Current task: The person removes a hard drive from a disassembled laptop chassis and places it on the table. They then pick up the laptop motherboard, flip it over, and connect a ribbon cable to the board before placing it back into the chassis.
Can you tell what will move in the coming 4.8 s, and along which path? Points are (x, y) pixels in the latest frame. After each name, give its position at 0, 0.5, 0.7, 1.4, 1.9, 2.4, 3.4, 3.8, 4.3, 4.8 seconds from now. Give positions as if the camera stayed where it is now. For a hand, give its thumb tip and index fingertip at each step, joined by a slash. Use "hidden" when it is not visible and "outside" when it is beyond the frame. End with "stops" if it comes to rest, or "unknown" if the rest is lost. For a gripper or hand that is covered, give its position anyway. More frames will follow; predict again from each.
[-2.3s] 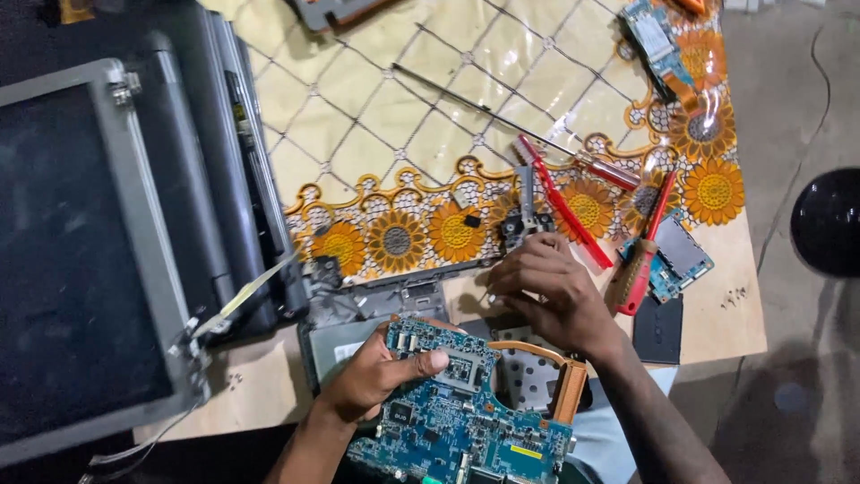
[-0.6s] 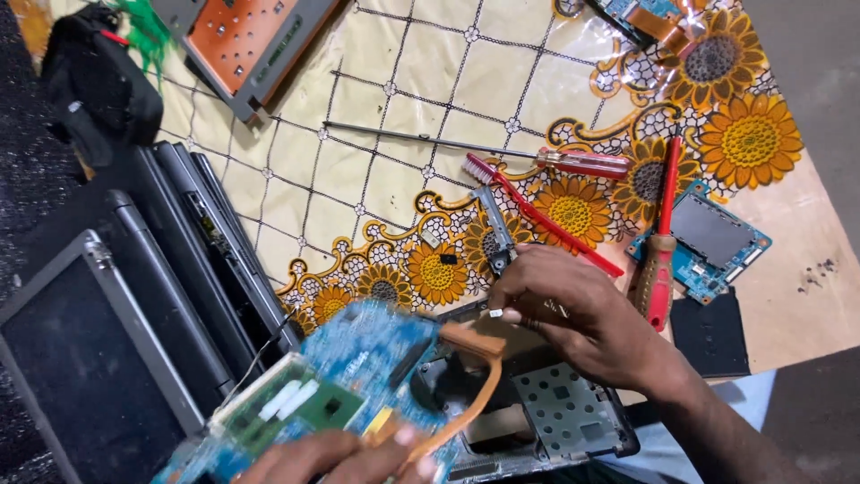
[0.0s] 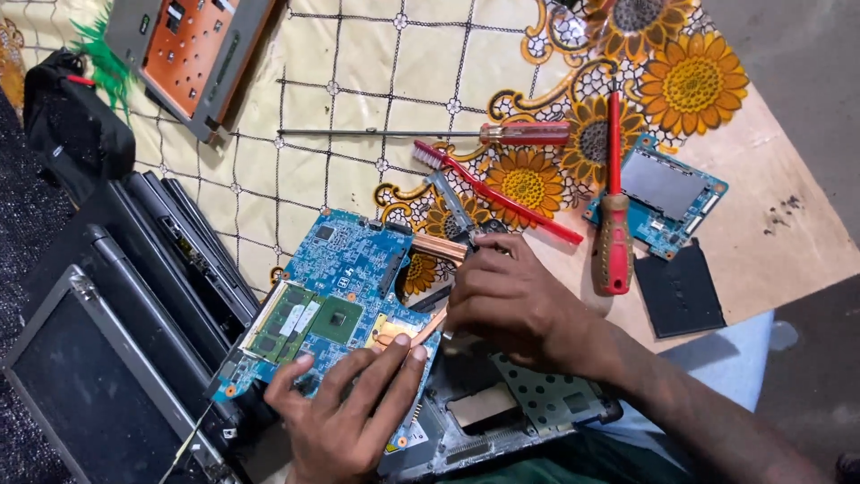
blue laptop motherboard with copper heat pipe: (343, 323) (350, 325) (347, 315) (367, 326) (390, 337) (389, 340) (389, 351) (390, 352) (384, 360) (379, 355)
thin cable with white connector: hidden hidden hidden hidden hidden (499, 353) (488, 353) (487, 353) (479, 354) (470, 348)
left hand: (414, 360)/(421, 353) (411, 390)/(430, 367) (420, 391)/(436, 370) (469, 388)/(466, 376) (494, 378)/(488, 376) (479, 390)/(480, 386) (476, 403)/(478, 396) (477, 398)/(477, 394) (468, 411)/(470, 404) (458, 413)/(466, 396)
right hand: (450, 333)/(445, 328) (457, 328)/(454, 332) (457, 329)/(456, 330) (486, 339)/(473, 343) (520, 337)/(497, 342) (512, 358)/(496, 351) (493, 357)/(487, 352) (489, 367)/(489, 352) (482, 359)/(479, 356) (477, 351)/(470, 346)

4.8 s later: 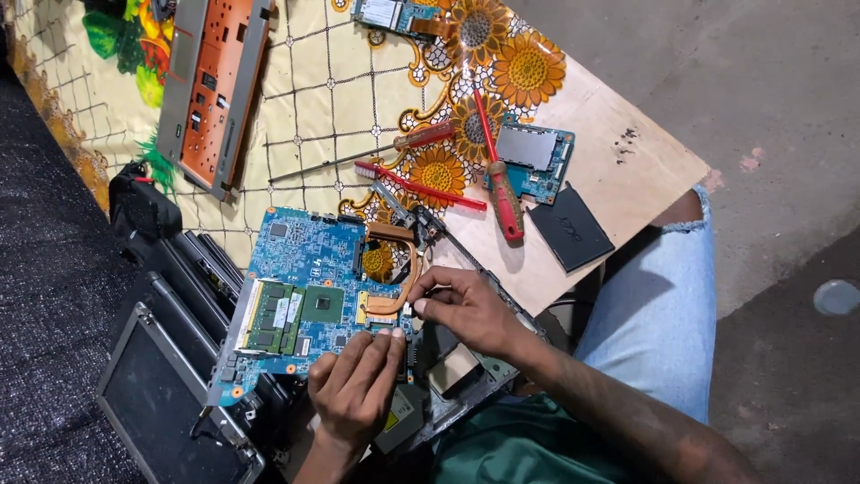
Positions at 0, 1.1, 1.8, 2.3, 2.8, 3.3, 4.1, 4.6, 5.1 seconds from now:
blue laptop motherboard with copper heat pipe: (322, 305) (314, 301) (312, 300) (309, 299) (307, 299) (302, 299) (302, 301) (311, 301) (299, 293)
thin cable with white connector: (410, 304) (414, 276) (412, 272) (410, 271) (402, 290) hidden hidden hidden hidden
left hand: (391, 345)/(401, 335) (383, 338)/(389, 333) (382, 337)/(388, 331) (374, 340)/(382, 332) (374, 338)/(380, 333) (373, 340)/(376, 333) (372, 341)/(377, 334) (385, 337)/(389, 337) (354, 320)/(362, 322)
right hand: (416, 306)/(410, 302) (405, 292)/(423, 280) (403, 285)/(421, 277) (403, 286)/(421, 278) (403, 296)/(396, 282) (406, 274)/(396, 284) (400, 274)/(393, 286) (406, 289)/(397, 289) (391, 292)/(376, 298)

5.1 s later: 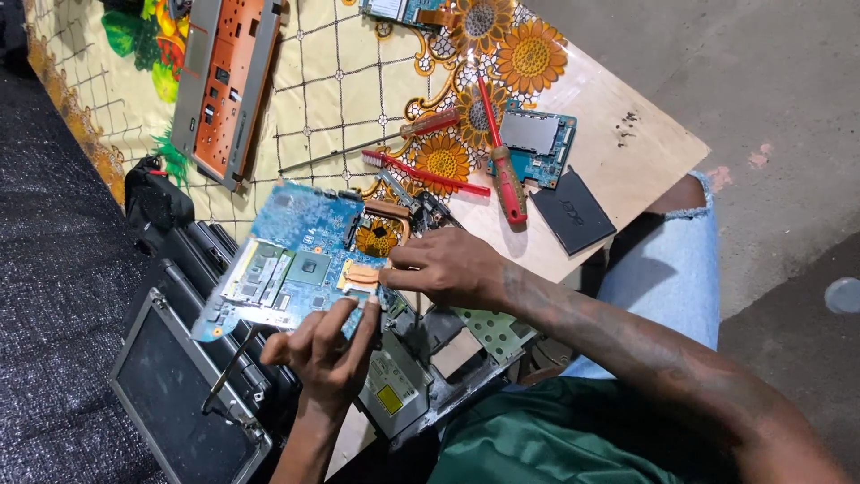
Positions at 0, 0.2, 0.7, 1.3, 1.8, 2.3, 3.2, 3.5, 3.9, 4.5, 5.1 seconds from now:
blue laptop motherboard with copper heat pipe: (309, 269) (317, 275) (343, 276) (362, 282) (319, 290) (330, 294) stops
left hand: (363, 297)/(370, 298) (355, 301)/(372, 298) (366, 304)/(368, 297) (362, 334)/(399, 312) (363, 328)/(344, 324) (366, 335)/(352, 330) (380, 335)/(349, 319) (391, 333)/(359, 321) (393, 329)/(362, 318) (396, 329)/(364, 323) (389, 325)/(357, 315)
right hand: (399, 270)/(384, 274) (399, 273)/(378, 275) (397, 270)/(381, 268) (400, 271)/(389, 273) (412, 277)/(411, 265) (438, 267)/(417, 274) (431, 279)/(416, 270) (427, 272)/(417, 272) (424, 273)/(424, 275) (421, 283)/(428, 277) (434, 287)/(423, 285)

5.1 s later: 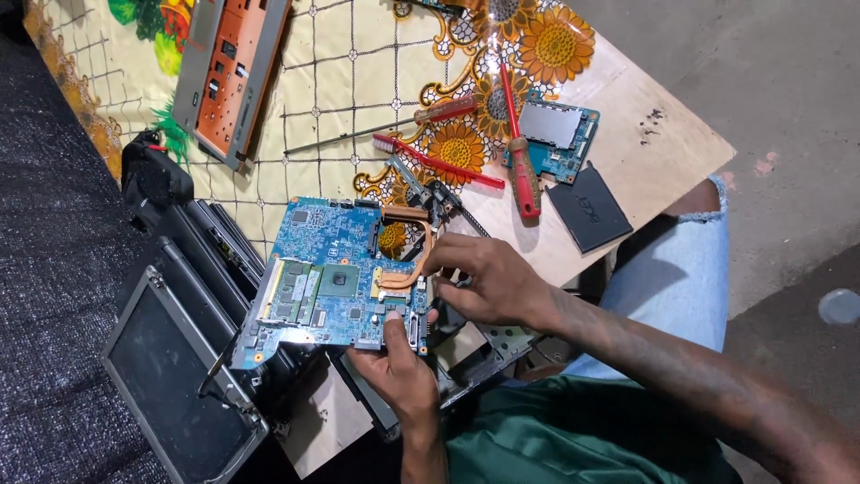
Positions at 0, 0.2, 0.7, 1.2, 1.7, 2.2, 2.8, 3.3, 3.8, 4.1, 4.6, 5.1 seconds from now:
blue laptop motherboard with copper heat pipe: (339, 281) (337, 279) (339, 275) (336, 273) (324, 267) (306, 266) (309, 265) (323, 252) (324, 253) (327, 254) (311, 259) (317, 260)
thin cable with white connector: hidden hidden (426, 251) (428, 252) (424, 249) (410, 255) (412, 253) (413, 248) (407, 252) (406, 252) (422, 248) (421, 246)
left hand: (393, 317)/(360, 305) (386, 316)/(348, 301) (393, 316)/(369, 303) (390, 318)/(365, 310) (376, 315)/(343, 301) (353, 318)/(305, 311) (354, 310)/(326, 298) (369, 308)/(355, 300) (381, 301)/(359, 290) (375, 306)/(356, 299) (365, 305)/(347, 297) (368, 310)/(353, 303)
right hand: (442, 280)/(430, 277) (441, 278)/(426, 274) (420, 264)/(426, 261) (423, 265)/(430, 255) (418, 267)/(436, 255) (411, 249)/(422, 245) (412, 257)/(418, 245) (410, 252)/(420, 244) (403, 249)/(417, 241) (402, 248)/(417, 241) (399, 263)/(405, 250) (396, 260)/(409, 247)

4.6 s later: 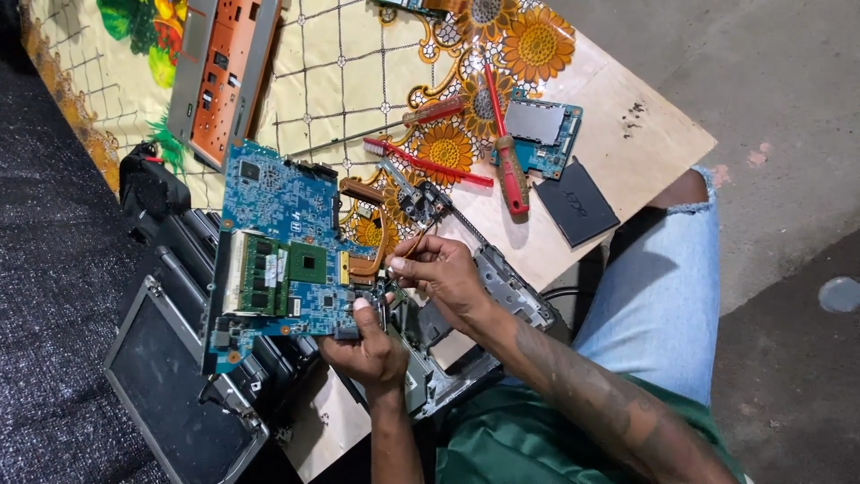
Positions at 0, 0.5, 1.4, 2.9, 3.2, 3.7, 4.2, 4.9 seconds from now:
blue laptop motherboard with copper heat pipe: (304, 261) (310, 262) (321, 242) (317, 230) (320, 232) (317, 232) (349, 232) (316, 227)
left hand: (358, 304)/(340, 297) (362, 309)/(347, 303) (364, 303)/(340, 289) (358, 282)/(356, 285) (354, 292)/(354, 297) (357, 289)/(342, 293) (378, 259)/(349, 257) (345, 252)/(317, 253)
right hand: (390, 261)/(396, 249) (386, 259)/(399, 245) (389, 258)/(398, 256) (394, 252)/(398, 257) (393, 254)/(396, 257) (393, 257)/(397, 261) (395, 258)/(396, 269) (385, 254)/(391, 261)

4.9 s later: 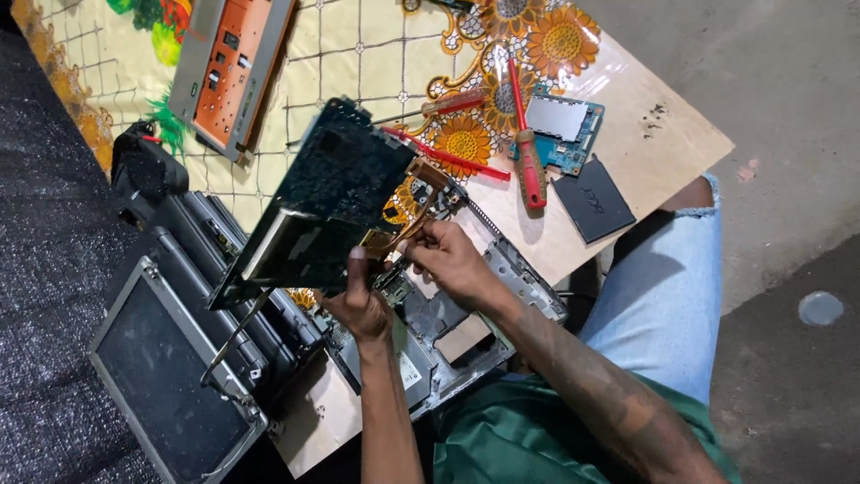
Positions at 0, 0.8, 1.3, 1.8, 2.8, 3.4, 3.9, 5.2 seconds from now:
blue laptop motherboard with copper heat pipe: (329, 212) (272, 237) (317, 282) (442, 399) (441, 319) (442, 322) (432, 326) (441, 319)
thin cable with white connector: (414, 231) (401, 253) stops
left hand: (357, 240)/(328, 239) (301, 269)/(286, 264) (334, 323)/(331, 317) (380, 388)/(384, 377) (380, 328)/(379, 286) (399, 331)/(380, 288) (394, 330)/(376, 295) (405, 349)/(370, 319)
right hand: (400, 242)/(404, 250) (404, 259)/(415, 272) (464, 261)/(429, 251) (487, 318)/(453, 286) (464, 302)/(489, 257) (471, 301)/(488, 252) (459, 315)/(480, 259) (533, 347)/(509, 309)

